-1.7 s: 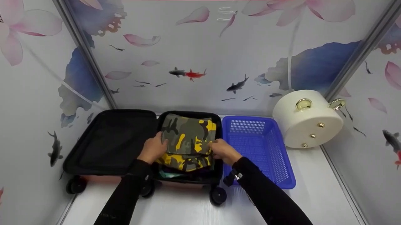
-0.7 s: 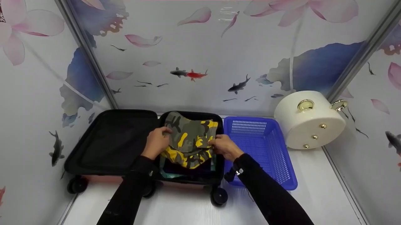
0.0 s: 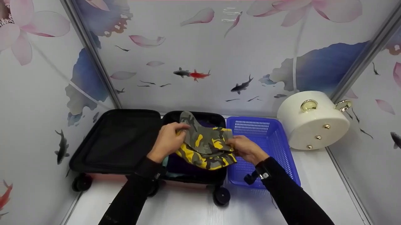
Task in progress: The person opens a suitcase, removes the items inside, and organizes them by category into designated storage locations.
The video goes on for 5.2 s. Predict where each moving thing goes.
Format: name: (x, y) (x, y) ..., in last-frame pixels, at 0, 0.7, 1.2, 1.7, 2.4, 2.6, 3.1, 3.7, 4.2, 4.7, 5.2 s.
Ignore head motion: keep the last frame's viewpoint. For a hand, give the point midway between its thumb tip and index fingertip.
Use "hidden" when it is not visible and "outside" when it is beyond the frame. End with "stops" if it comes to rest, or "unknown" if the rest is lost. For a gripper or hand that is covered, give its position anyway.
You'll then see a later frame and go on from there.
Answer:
yellow and grey camouflage garment: (206, 144) (242, 141) (255, 147) (257, 156) (264, 161) stops
folded purple garment: (183, 166) (183, 166) (183, 166) (183, 166) (183, 166) (193, 148) (192, 148) (198, 143) (230, 135) (256, 145) (259, 152)
left hand: (190, 129) (227, 137) (243, 148) (240, 148) (190, 133) (184, 137) (180, 141) (189, 129) (217, 125) (244, 140) (241, 146)
right hand: (227, 143) (268, 133) (283, 139) (278, 140) (221, 140) (214, 145) (209, 145) (213, 138) (247, 127) (270, 138) (269, 143)

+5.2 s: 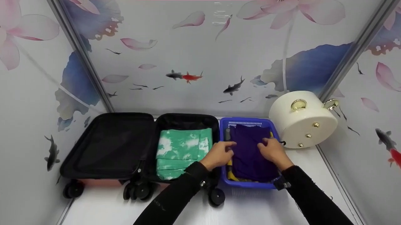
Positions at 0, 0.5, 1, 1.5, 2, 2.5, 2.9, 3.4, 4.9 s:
green and white tie-dye garment: (184, 153) (184, 153) (185, 153) (185, 151) (187, 149) (203, 139) (230, 142) (250, 145) (250, 143)
left hand: (235, 147) (185, 129) (170, 141) (169, 141) (177, 137) (196, 126) (220, 132) (239, 139) (202, 145)
right hand: (261, 142) (215, 135) (208, 143) (210, 142) (209, 145) (227, 132) (252, 130) (273, 134) (259, 149)

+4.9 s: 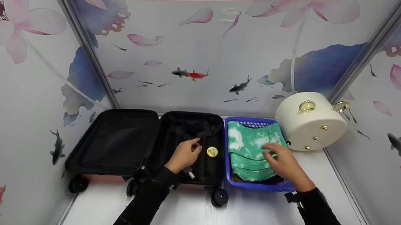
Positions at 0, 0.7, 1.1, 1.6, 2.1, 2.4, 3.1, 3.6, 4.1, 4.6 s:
blue plastic basket: (259, 156) (261, 155) (261, 155) (259, 148) (256, 135) (255, 131) stops
left hand: (206, 145) (200, 183) stops
right hand: (265, 151) (247, 186) (247, 187) (246, 177) (245, 159) (244, 153) (263, 137) (312, 102) (307, 105) (308, 109)

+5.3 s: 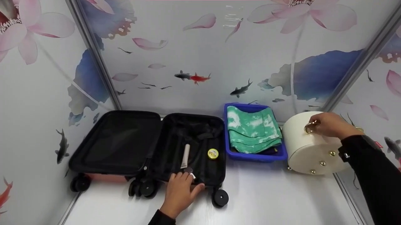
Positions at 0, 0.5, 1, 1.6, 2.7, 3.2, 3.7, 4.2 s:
cream cosmetics organizer with gold handles: (317, 144) (321, 155) (322, 172) (320, 182) (293, 185) stops
shallow cream drawer with gold knob: (332, 153) (332, 153) (332, 153) (332, 153) (332, 153) (332, 153) (332, 153) (269, 174)
left hand: (201, 183) (201, 183) (201, 184) (201, 184) (201, 184) (202, 183) (222, 177) (268, 173)
right hand: (310, 130) (313, 137) (315, 145) (310, 150) (283, 147) (279, 145) (279, 149) (279, 150)

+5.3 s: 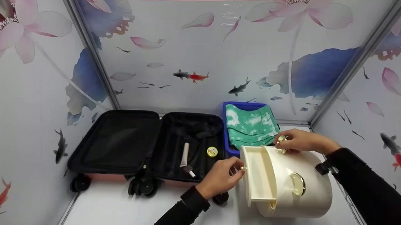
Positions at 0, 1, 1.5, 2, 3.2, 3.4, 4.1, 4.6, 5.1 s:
shallow cream drawer with gold knob: (257, 174) (259, 176) (259, 176) (259, 176) (259, 176) (259, 176) (259, 174) (263, 174) (268, 172)
small round yellow tin: (212, 151) hidden hidden (226, 130) (265, 174) (266, 174) (263, 171) (263, 171) hidden
left hand: (247, 169) (220, 152) (219, 153) (231, 133) (263, 171) (265, 169) (245, 166) (253, 170) (268, 170)

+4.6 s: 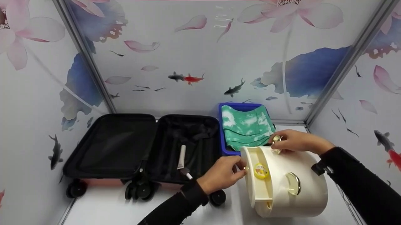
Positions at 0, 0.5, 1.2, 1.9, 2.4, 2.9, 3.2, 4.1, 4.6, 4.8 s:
deep cream drawer with gold knob: hidden (259, 183) (258, 181) (253, 181) (247, 181) stops
pale pink cosmetic tube: (182, 157) (182, 157) (182, 157) (182, 157) (182, 157) (182, 157) (182, 157) (182, 156) (184, 153) (191, 143)
left hand: (249, 170) (264, 170) (258, 181) (246, 180) (235, 179) (232, 175) (218, 161) (187, 153) (189, 151) (196, 145)

